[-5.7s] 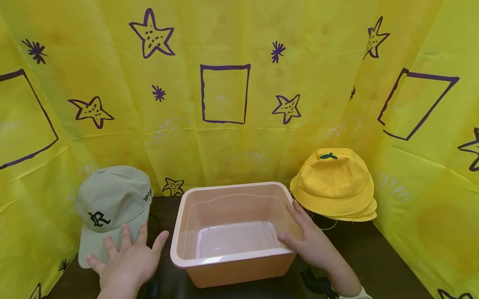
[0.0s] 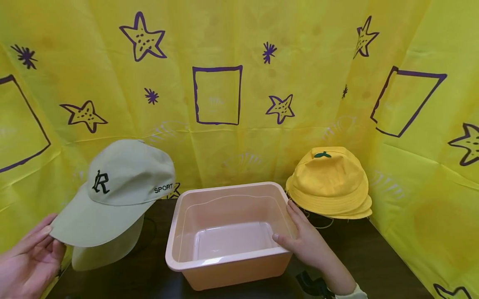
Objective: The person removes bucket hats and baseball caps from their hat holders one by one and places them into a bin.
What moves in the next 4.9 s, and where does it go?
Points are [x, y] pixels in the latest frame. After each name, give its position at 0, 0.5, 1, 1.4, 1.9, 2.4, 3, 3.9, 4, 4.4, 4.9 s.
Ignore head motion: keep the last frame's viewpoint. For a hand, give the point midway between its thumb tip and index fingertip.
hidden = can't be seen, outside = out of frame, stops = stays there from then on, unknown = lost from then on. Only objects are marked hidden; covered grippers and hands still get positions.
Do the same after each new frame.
grey-green baseball cap with R logo: hidden hidden [194, 205] [216, 215] [231, 220] [240, 224] [232, 231] [247, 236] [247, 236] [260, 233] [258, 231]

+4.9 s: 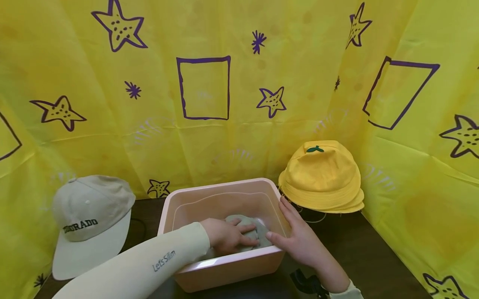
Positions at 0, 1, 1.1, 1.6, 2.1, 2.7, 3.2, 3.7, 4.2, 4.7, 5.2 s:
grey-green baseball cap with R logo: [250, 230] [249, 228] [248, 228] [245, 227] [246, 225] [249, 225] [230, 245] stops
left hand: [249, 253] [250, 254] [249, 254] [250, 256] [251, 256] [252, 251] [241, 232] [217, 226] [151, 221] [86, 218] [59, 198]

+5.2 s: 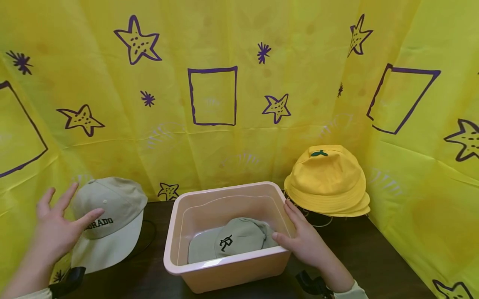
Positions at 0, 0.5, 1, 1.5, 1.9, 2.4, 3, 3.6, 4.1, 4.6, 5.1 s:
beige Colorado baseball cap: [110, 218] [110, 218] [110, 220] [110, 221] [110, 221] [112, 219] [107, 211] [77, 221] [84, 223] [94, 225] [117, 206]
left hand: [80, 196] [87, 182] [99, 186] [99, 187] [97, 188] [93, 188] [69, 193] [20, 216] unknown

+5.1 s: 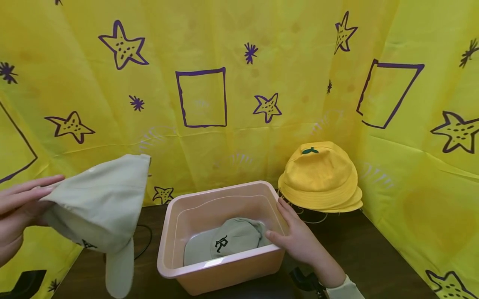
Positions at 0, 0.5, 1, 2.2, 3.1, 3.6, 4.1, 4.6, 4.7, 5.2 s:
beige Colorado baseball cap: [103, 212] [147, 193] [188, 196] [220, 224] [225, 236] [240, 236] [240, 233] [241, 231] stops
left hand: [45, 193] [98, 174] [146, 178] [199, 203] [224, 216] [243, 236] [246, 246] [248, 252] stops

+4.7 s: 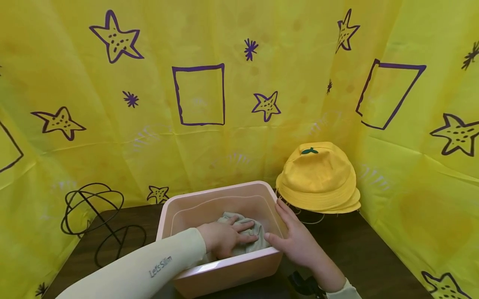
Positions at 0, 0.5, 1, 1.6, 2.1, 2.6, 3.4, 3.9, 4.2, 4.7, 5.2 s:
beige Colorado baseball cap: [239, 233] [242, 231] [242, 230] [240, 231] [240, 231] [250, 229] [224, 235] stops
left hand: [246, 254] [249, 254] [251, 256] [252, 257] [254, 256] [260, 249] [234, 254] [203, 264] [197, 257] [191, 242] [180, 237]

